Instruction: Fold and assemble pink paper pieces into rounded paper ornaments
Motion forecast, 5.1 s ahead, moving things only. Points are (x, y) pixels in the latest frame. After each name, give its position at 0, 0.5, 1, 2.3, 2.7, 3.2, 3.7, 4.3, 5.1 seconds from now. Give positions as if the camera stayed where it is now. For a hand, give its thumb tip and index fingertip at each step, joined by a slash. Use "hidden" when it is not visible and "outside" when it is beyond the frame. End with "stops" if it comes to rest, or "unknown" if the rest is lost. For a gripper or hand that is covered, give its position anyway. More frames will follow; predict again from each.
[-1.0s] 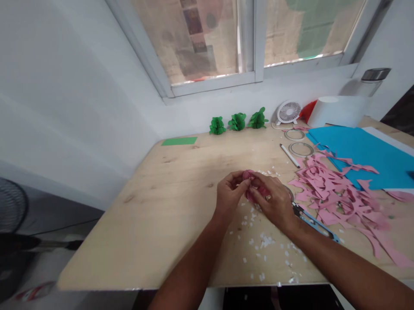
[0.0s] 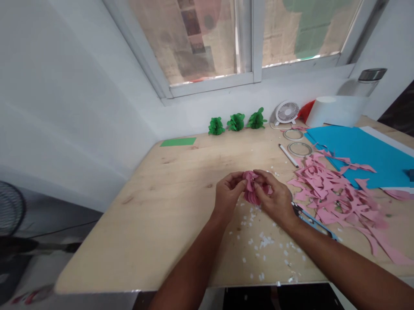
left hand: (249, 182)/(248, 175) (246, 181)/(240, 172) (246, 183)/(243, 174) (250, 183)/(243, 169) (244, 184)/(247, 180) (247, 183)/(250, 180) (247, 183)/(251, 181) (244, 182)/(249, 181) (234, 179)/(236, 177)
right hand: (258, 185)/(253, 173) (254, 182)/(255, 174) (253, 183)/(252, 180) (253, 184)/(252, 180) (253, 184)/(250, 180) (251, 185)/(249, 182) (252, 186)/(248, 182) (251, 186)/(247, 181) (263, 173)/(263, 171)

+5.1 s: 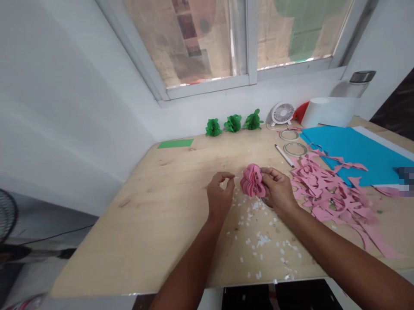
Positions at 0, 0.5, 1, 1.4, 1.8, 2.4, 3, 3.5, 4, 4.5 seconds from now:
left hand: (231, 180)/(233, 177) (258, 193)/(260, 191) (251, 188)/(253, 186) (253, 190)/(255, 188) (260, 192)/(253, 185) (260, 193)/(255, 184) (252, 193)/(253, 176) (255, 190)/(256, 188) (256, 189)/(255, 186) (253, 187)/(255, 189)

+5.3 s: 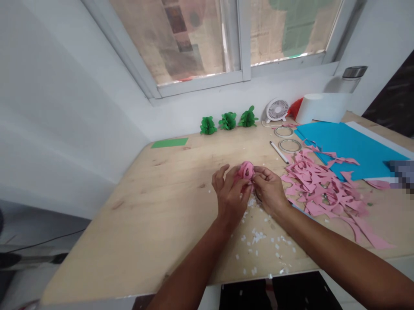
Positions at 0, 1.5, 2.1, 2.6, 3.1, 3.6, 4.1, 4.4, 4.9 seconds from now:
left hand: (249, 184)/(249, 184) (249, 184)/(250, 185) (249, 185)/(250, 184) (250, 184)/(251, 185) (243, 185)/(240, 192) (223, 172)/(226, 169) (240, 179)/(238, 171) (242, 181)/(241, 173) (235, 178)/(234, 175)

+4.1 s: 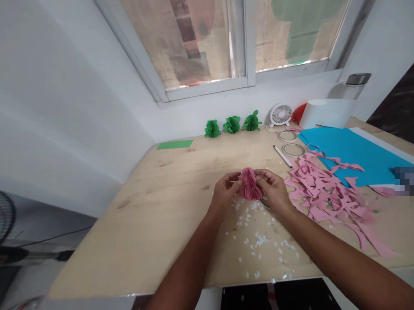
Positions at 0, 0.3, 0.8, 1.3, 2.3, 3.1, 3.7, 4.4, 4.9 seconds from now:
pink paper ornament: (249, 183) (249, 183) (249, 183) (251, 187) (250, 190) (247, 190) (247, 192) (249, 187) (250, 182)
left hand: (244, 182)/(242, 174) (247, 184)/(245, 176) (240, 180)/(238, 177) (242, 181)/(243, 174) (241, 180)/(240, 175) (242, 184)/(245, 181) (240, 183)/(244, 184) (224, 176)/(228, 177) (250, 189)/(253, 188)
right hand: (254, 176)/(251, 174) (250, 180)/(249, 174) (253, 180)/(251, 173) (255, 177)/(250, 176) (253, 181)/(250, 180) (250, 184)/(244, 181) (247, 185)/(243, 183) (255, 176)/(254, 175) (254, 176)/(255, 173)

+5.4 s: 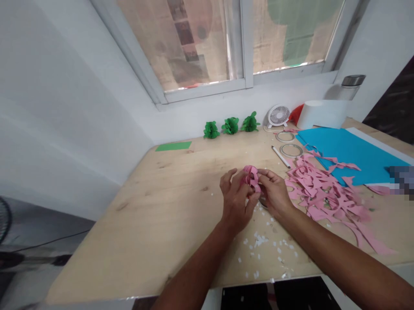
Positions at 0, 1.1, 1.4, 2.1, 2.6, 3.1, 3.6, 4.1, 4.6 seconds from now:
left hand: (255, 193)/(254, 194) (250, 188)/(250, 188) (251, 188)/(251, 190) (247, 191)/(246, 196) (226, 177)/(225, 176) (230, 178)/(231, 176) (244, 185)/(242, 170) (245, 185)/(242, 170) (247, 187)/(240, 168)

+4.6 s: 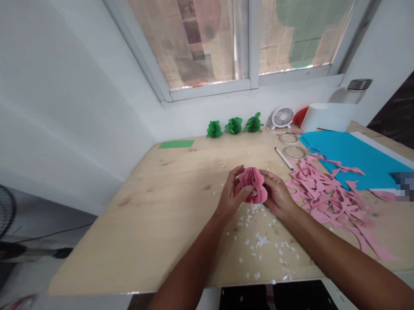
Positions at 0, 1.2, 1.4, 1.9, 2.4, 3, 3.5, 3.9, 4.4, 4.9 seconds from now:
pink paper ornament: (251, 185) (250, 189) (249, 190) (249, 190) (248, 187) (249, 187) (250, 188) (248, 189) (249, 191) (250, 194)
left hand: (251, 187)/(244, 168) (251, 186)/(246, 173) (251, 186)/(246, 173) (250, 187)/(246, 171) (252, 192)/(246, 169) (254, 194)/(249, 170) (246, 188)/(249, 178) (246, 185)/(248, 182) (247, 184)/(250, 184) (243, 182)/(247, 183)
right hand: (258, 176)/(257, 173) (254, 180)/(251, 176) (253, 180)/(250, 177) (253, 180)/(250, 176) (251, 182)/(249, 180) (253, 183)/(250, 182) (252, 183)/(249, 182) (250, 186)/(246, 180) stops

